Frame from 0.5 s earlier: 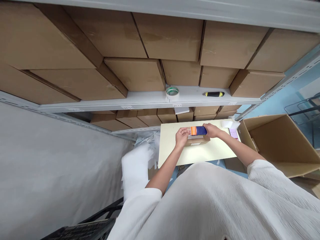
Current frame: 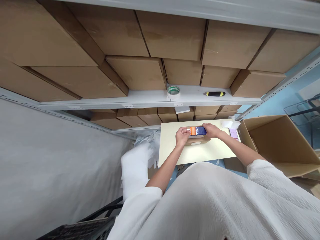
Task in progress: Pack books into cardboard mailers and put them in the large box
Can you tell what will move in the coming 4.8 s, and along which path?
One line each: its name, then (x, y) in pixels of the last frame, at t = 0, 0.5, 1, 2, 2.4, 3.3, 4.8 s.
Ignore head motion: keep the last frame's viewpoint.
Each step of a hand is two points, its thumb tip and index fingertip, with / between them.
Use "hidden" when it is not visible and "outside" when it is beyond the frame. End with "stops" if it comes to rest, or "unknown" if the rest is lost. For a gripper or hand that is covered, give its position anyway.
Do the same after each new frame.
left hand: (191, 132)/(187, 129) (186, 132)/(184, 129) (186, 133)/(185, 130) (185, 132)/(183, 129) (188, 131)/(184, 129) (187, 130)/(183, 130) (176, 132)/(170, 132)

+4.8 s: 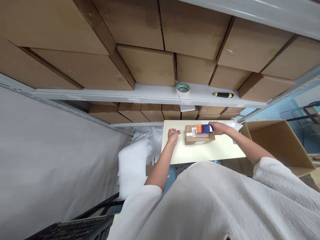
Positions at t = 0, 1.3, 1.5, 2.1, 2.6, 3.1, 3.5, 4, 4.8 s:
orange and blue tape dispenser: (205, 129) (204, 130) (205, 130) (225, 131) (228, 131) (222, 132) (217, 132) (219, 135) (207, 102)
left hand: (182, 131)/(175, 130) (193, 138)/(194, 128) (193, 138)/(192, 127) (192, 138)/(192, 127) (192, 137)/(191, 126) (192, 138)/(192, 127) stops
right hand: (212, 134)/(210, 129) (211, 135)/(209, 129) (213, 135)/(210, 129) (234, 134)/(230, 130) (236, 135)/(232, 130) (231, 134)/(225, 130) (224, 135)/(218, 129) (224, 141)/(223, 135) (212, 110)/(210, 103)

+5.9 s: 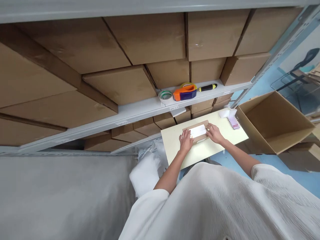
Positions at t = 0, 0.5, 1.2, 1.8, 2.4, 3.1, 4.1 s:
white shipping label: hidden hidden hidden hidden (223, 108) (222, 110) (215, 112)
white label backing strip: (226, 113) (226, 113) (226, 113) (227, 111) (226, 108) (229, 107) (232, 108)
left hand: (192, 139)/(191, 131) (205, 133)/(207, 125) (222, 122)/(221, 118) (221, 125)/(220, 121) (224, 111)/(221, 109) (219, 112)/(218, 109) (215, 113)/(211, 111)
right hand: (207, 131)/(205, 127) (223, 131)/(221, 128) (221, 115)/(220, 113) (219, 115)/(220, 115) (227, 109)/(226, 109) (235, 107)/(231, 108) (225, 115)/(223, 112)

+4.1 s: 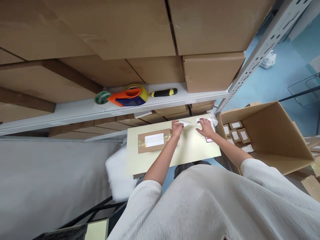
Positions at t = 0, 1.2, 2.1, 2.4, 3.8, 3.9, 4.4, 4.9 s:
small cardboard mailer box: (154, 141) (154, 141) (158, 144) (158, 144) (159, 142) (159, 143) (160, 149) (197, 145)
white shipping label: (184, 123) (149, 143) (153, 141) (154, 142) (155, 142) (156, 144) (157, 150) (196, 147)
left hand: (183, 125)/(178, 121) (139, 145)/(137, 141) (145, 146)/(143, 142) (146, 146)/(144, 142) (152, 155)/(145, 137) (150, 158)/(149, 136) (147, 163)/(154, 141) (183, 157)/(191, 136)
right hand: (197, 128)/(197, 123) (158, 142)/(159, 140) (164, 139)/(162, 134) (164, 140)/(162, 135) (159, 148)/(167, 133) (158, 152)/(166, 134) (163, 165)/(165, 141) (201, 163)/(205, 141)

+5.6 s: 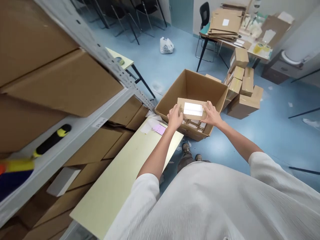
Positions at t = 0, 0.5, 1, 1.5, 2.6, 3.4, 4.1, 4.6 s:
small cardboard mailer box: (193, 109) (194, 109) (191, 109) (185, 112) (179, 115) stops
white shipping label: (193, 109) (194, 109) (192, 110) (185, 113) (179, 116) stops
left hand: (181, 114)/(180, 103) (183, 107)/(185, 103) (184, 109)/(184, 105) (185, 117)/(183, 112) (182, 120)/(182, 117) (187, 114)/(187, 111) (189, 117)/(189, 113) (180, 128)/(177, 122)
right hand: (200, 122)/(202, 103) (198, 119)/(201, 106) (196, 118)/(198, 107) (188, 120)/(190, 112) (187, 121)/(187, 117) (197, 117)/(196, 115) (198, 116)/(196, 113) (187, 120)/(184, 118)

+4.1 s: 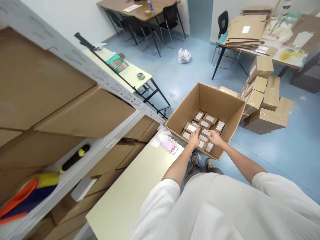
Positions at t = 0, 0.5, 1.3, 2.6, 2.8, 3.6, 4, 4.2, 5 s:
left hand: (199, 136)/(199, 131) (187, 150)/(185, 142) outside/(130, 236) outside outside outside outside unknown
right hand: (208, 135)/(206, 131) (196, 141)/(192, 138) (139, 224)/(133, 225) outside outside outside outside outside unknown

